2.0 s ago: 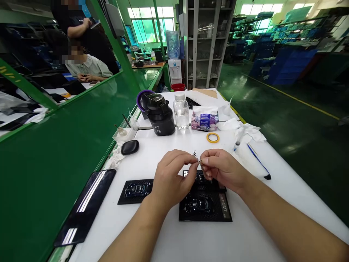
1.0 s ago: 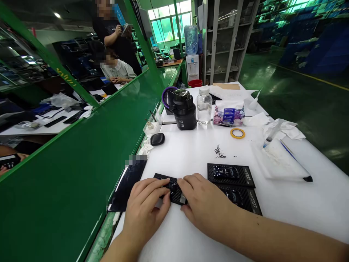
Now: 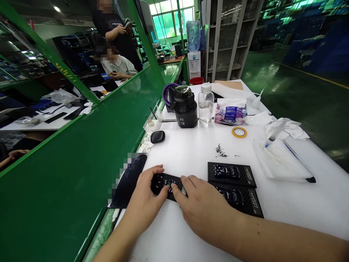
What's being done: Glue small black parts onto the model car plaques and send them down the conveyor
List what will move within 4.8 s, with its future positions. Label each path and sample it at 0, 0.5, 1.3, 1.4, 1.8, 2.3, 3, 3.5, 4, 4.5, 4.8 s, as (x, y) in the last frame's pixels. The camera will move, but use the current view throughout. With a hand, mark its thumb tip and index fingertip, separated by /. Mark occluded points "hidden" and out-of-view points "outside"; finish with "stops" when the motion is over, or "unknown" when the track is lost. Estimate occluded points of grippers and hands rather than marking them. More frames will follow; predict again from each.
black model car plaque: (168, 187) (168, 186) (167, 195) (166, 196) (168, 191) (165, 191) outside outside hidden hidden hidden
black model car plaque: hidden (22, 203) (22, 203) (22, 203) (22, 203) (22, 203) (22, 203) (24, 231) (92, 143) (222, 157) (230, 171)
glue syringe with blue tip: (274, 135) (274, 135) (274, 135) (274, 135) (274, 135) (274, 135) hidden hidden hidden (314, 106) (325, 136)
left hand: (165, 184)/(163, 170) (166, 182)/(162, 169) (169, 191)/(162, 170) (170, 192)/(163, 170) (166, 189)/(163, 169) (158, 192)/(164, 167) outside (69, 217)/(38, 209) (107, 142)/(121, 136) (230, 164)/(212, 129) (242, 179)/(238, 139)
right hand: (187, 203)/(173, 185) (185, 201)/(173, 185) (189, 203)/(173, 195) (189, 204)/(172, 196) (188, 203)/(173, 193) (189, 206)/(174, 190) (195, 210)/(183, 198) (193, 209)/(182, 195) (284, 114)/(280, 104) (321, 102)/(292, 94) outside/(336, 157)

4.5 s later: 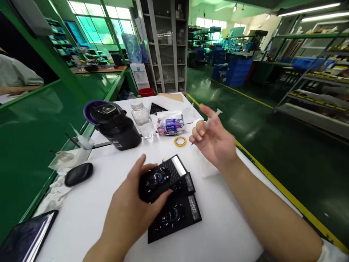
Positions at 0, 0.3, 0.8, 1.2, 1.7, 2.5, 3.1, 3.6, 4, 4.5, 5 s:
black model car plaque: (162, 178) (172, 188) (175, 191) (175, 190) (178, 187) (180, 184) (181, 182) (166, 182) (121, 176) (120, 196) (125, 203)
glue syringe with blue tip: (208, 122) (211, 146) (215, 150) (211, 152) (211, 151) (210, 151) (209, 152) (182, 167) (205, 145) (201, 147) (193, 144)
left hand: (165, 186)/(142, 154) (177, 198)/(162, 162) (180, 202)/(167, 167) (180, 201)/(169, 168) (181, 201)/(168, 168) (179, 201)/(172, 169) (178, 201)/(172, 174) (162, 190)/(158, 162) (126, 178)/(113, 152) (108, 204)/(121, 177) (119, 210)/(133, 180)
right hand: (208, 120)/(195, 114) (238, 121)/(217, 163) (235, 122)/(220, 163) (221, 122)/(218, 162) (222, 123)/(217, 163) (226, 122)/(217, 163) (218, 127)/(214, 171) (189, 148)/(188, 161) (202, 128)/(205, 133) (194, 135)/(195, 139) (182, 165)/(177, 165)

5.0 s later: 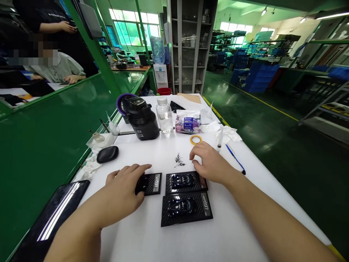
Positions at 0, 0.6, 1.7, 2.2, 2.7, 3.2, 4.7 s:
black model car plaque: (146, 184) (133, 185) (133, 185) (133, 185) (133, 185) (133, 185) (94, 257)
tiny black part: hidden (179, 157) (176, 168) (177, 173) (175, 175) (176, 178) hidden
left hand: (139, 190)/(151, 167) (174, 172)/(173, 167) (169, 168)/(173, 172) (172, 173)/(175, 176) (174, 175)/(171, 185) (175, 175)/(172, 188) unknown
right hand: (198, 161)/(194, 159) (183, 156)/(180, 156) (179, 170)/(178, 170) (180, 175)/(178, 178) (180, 180)/(180, 185) (179, 181)/(180, 186) (132, 255)/(121, 225)

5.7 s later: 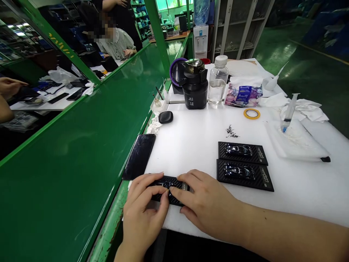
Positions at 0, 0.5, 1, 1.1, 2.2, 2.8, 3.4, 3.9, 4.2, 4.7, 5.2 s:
left hand: (164, 191)/(167, 192) (163, 186)/(160, 179) (163, 186)/(159, 177) (163, 185)/(159, 177) stops

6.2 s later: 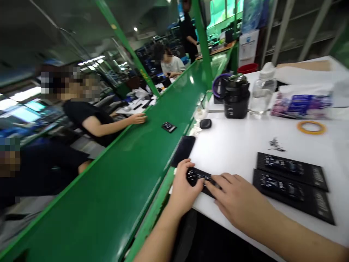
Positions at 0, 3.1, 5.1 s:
black model car plaque: (201, 180) (197, 171) hidden
left hand: (199, 179)/(194, 166) (196, 166)/(191, 158) unknown
right hand: (218, 197)/(205, 183) (209, 191)/(205, 178) outside

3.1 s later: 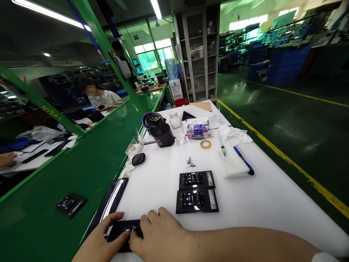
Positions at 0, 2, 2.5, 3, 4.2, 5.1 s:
black model car plaque: (71, 204) hidden hidden (163, 159) (194, 174) (196, 176)
glue syringe with blue tip: (222, 143) (222, 143) (220, 140) (228, 128) (228, 151) (227, 152)
right hand: (140, 256)/(135, 239) (214, 142)/(220, 125) (220, 143)/(219, 137) (224, 135)/(227, 128) (226, 129)/(226, 162) (226, 129)/(226, 162)

